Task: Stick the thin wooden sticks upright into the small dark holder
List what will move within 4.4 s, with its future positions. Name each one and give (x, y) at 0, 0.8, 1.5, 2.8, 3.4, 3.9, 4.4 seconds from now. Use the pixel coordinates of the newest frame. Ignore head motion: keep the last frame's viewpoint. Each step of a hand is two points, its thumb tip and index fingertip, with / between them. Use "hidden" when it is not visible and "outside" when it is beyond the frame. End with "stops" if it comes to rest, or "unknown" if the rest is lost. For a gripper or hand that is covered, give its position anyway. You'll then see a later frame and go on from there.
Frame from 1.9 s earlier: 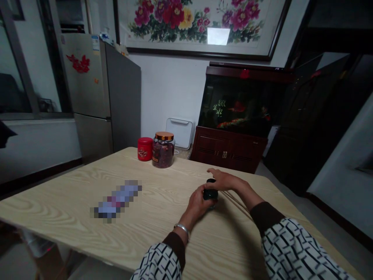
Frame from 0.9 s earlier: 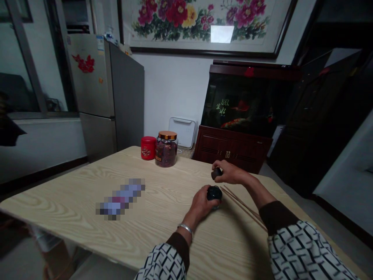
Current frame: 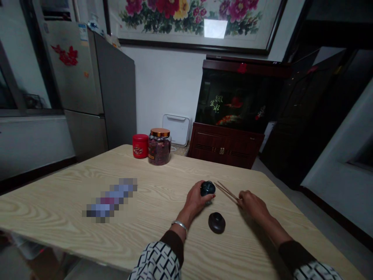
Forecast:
thin wooden stick: (237, 198) (240, 160) (222, 162) (219, 162) stops
thin wooden stick: hidden hidden hidden hidden (243, 170) (230, 160) (220, 163)
right hand: (242, 199)/(241, 200) (236, 163)/(238, 166) (217, 176)/(218, 179) unknown

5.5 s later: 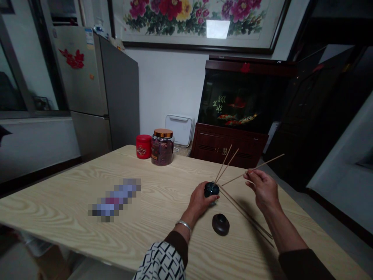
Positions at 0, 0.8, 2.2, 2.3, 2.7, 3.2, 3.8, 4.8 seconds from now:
thin wooden stick: (253, 170) (223, 166) stops
thin wooden stick: hidden hidden (249, 166) (245, 164) (237, 158) (232, 159) (227, 165) (227, 165)
thin wooden stick: hidden hidden hidden hidden hidden hidden (241, 211) (254, 170)
right hand: (249, 171)/(249, 172) (229, 181)/(227, 182) (239, 170)/(239, 171) (235, 170)/(236, 170) (230, 166)/(230, 167) (223, 171)/(222, 171) (240, 206)/(240, 207) (247, 174)/(247, 174)

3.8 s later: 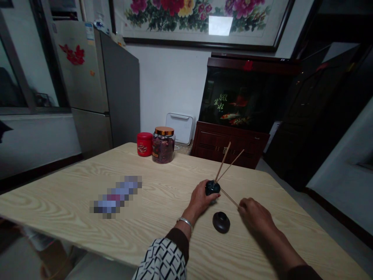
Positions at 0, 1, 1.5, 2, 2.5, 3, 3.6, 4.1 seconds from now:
thin wooden stick: (242, 210) (257, 169) (239, 161) (229, 165) stops
thin wooden stick: hidden (246, 216) (246, 216) (246, 216) (237, 206) (260, 170) (235, 161) (228, 165)
right hand: (241, 205)/(241, 206) (249, 173)/(249, 173) (230, 169)/(230, 171) (227, 186)/(226, 186) (241, 206)/(240, 207) (255, 173)/(256, 172) (228, 170)/(228, 170) (222, 180)/(221, 179)

